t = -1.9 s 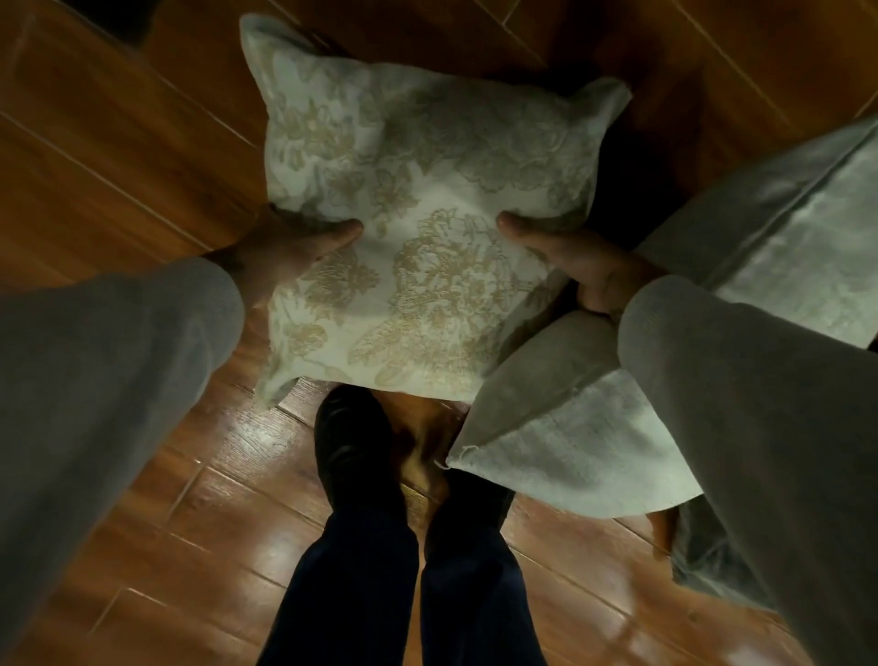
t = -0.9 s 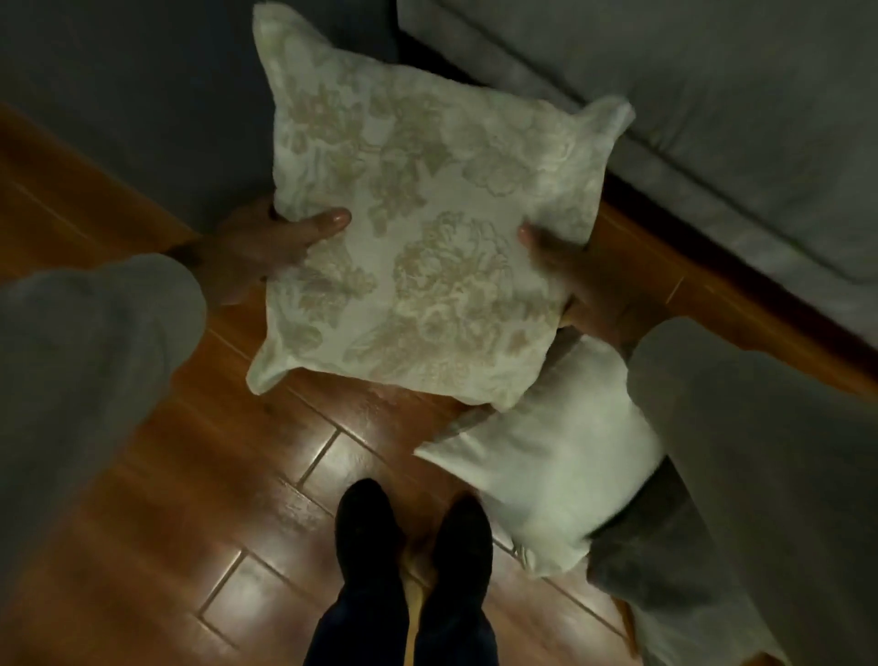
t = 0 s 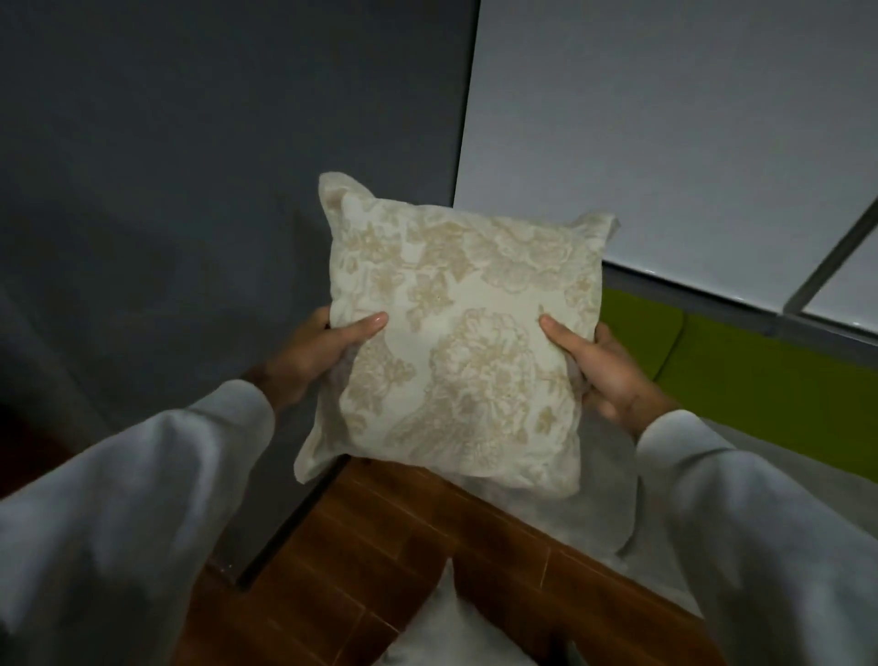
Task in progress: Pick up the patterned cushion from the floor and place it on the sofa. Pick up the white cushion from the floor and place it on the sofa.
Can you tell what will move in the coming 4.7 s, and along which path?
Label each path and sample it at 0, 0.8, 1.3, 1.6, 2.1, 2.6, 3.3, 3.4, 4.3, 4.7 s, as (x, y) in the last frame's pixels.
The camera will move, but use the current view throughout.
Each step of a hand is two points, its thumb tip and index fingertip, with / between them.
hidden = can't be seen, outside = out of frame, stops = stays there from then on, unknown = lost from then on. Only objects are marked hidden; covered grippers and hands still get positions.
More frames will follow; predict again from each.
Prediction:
cream floral patterned cushion: (460, 341) (479, 271) (475, 293) (465, 325) (454, 344) stops
plain white cushion: (450, 639) (450, 639) (450, 639) (450, 639) (450, 639) (450, 639) (450, 639) (450, 639) (450, 639) outside
left hand: (390, 317)/(384, 308) (393, 202)/(386, 198) (422, 230)/(419, 233) (426, 265)/(424, 273) (430, 288)/(418, 293) (438, 316)/(428, 311) (497, 405)/(487, 394) (501, 434)/(491, 421) (442, 616)/(425, 597) (438, 626)/(418, 628)
right hand: (541, 319)/(564, 313) (559, 256)/(595, 237) (528, 275)/(555, 256) (504, 305)/(532, 303) (484, 320)/(507, 326) (481, 340)/(500, 336) (559, 462)/(588, 448) (571, 495)/(598, 478) outside outside

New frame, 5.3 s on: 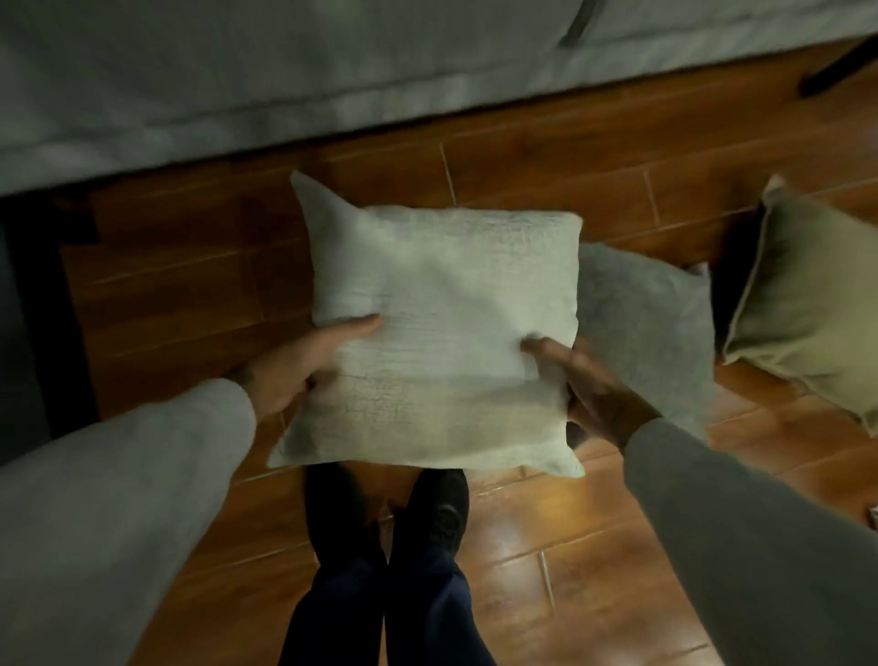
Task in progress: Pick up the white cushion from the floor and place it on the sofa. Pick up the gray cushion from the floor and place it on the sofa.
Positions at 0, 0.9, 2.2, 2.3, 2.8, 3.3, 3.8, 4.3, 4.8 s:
plain white cushion: (442, 336) hidden outside outside outside stops

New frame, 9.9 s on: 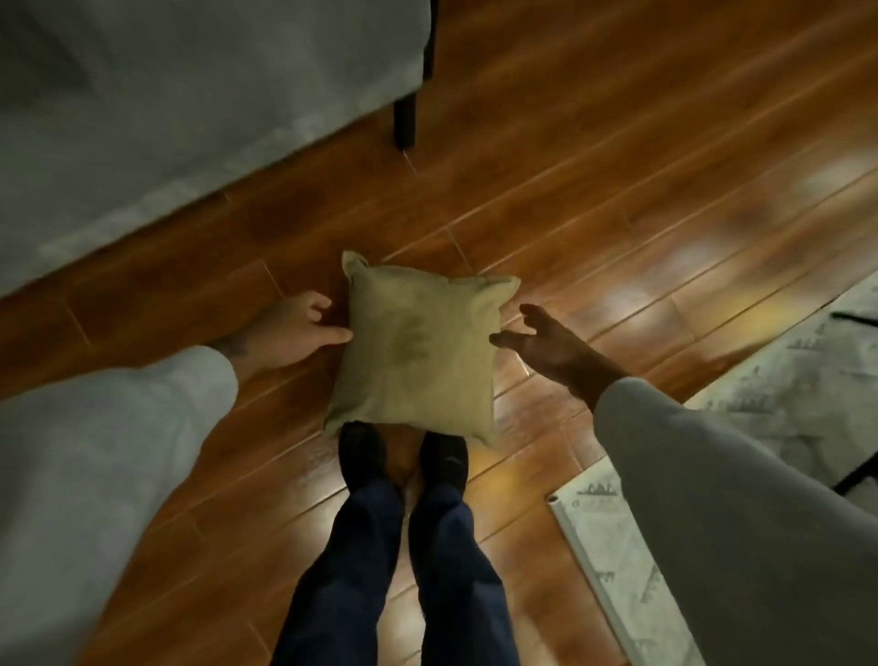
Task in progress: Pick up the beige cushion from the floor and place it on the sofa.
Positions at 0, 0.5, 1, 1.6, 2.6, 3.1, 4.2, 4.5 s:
beige cushion: (418, 350) (420, 344) (420, 343) (429, 245) hidden hidden outside outside
right hand: (488, 332)/(520, 305) (466, 363)/(493, 363) (455, 356)/(470, 353) (508, 258)/(522, 223) unknown

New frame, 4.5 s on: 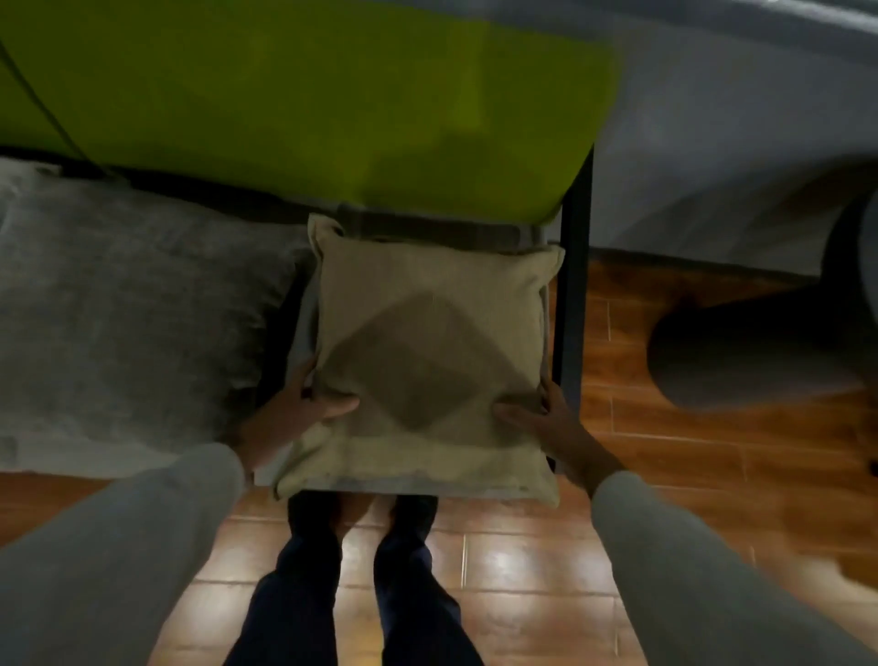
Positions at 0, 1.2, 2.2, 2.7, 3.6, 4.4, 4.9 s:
beige cushion: (429, 364) (451, 265) (450, 193) (444, 199) (457, 206) (468, 200) (475, 182)
left hand: (365, 401)/(331, 354) (275, 200)/(281, 188) (336, 38)/(338, 24) (372, 102)/(347, 95) (379, 63)/(371, 96) (330, 50)/(298, 56) outside
right hand: (491, 411)/(527, 369) (627, 278)/(631, 259) (608, 91)/(624, 81) (562, 118)/(571, 129) (580, 81)/(582, 129) (619, 100)/(657, 93) (357, 114)/(417, 91)

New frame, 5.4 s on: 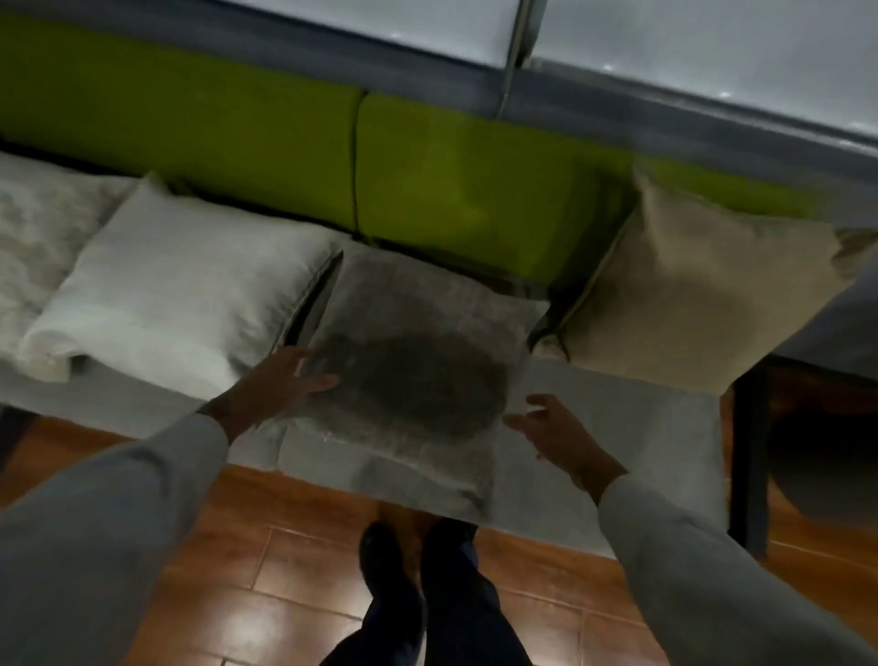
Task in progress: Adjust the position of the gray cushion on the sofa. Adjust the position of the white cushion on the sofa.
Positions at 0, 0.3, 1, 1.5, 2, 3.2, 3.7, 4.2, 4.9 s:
gray cushion: (416, 364) (410, 357) (425, 316) (421, 305) (442, 251) (447, 236) (449, 211) (440, 219) (440, 219)
left hand: (342, 381)/(316, 358) (316, 433)/(310, 392) (281, 242)/(286, 245) (311, 173)/(305, 181) (342, 85)/(340, 74) (387, 193)/(383, 177) (373, 142)/(363, 143) (298, 122)/(283, 104) outside
right hand: (501, 413)/(525, 399) (456, 466)/(476, 451) (540, 336)/(536, 338) (560, 228)/(560, 233) (583, 166)/(587, 159) (509, 198)/(537, 208) (538, 176)/(568, 182) (526, 122)/(561, 111) (137, 207)/(181, 185)

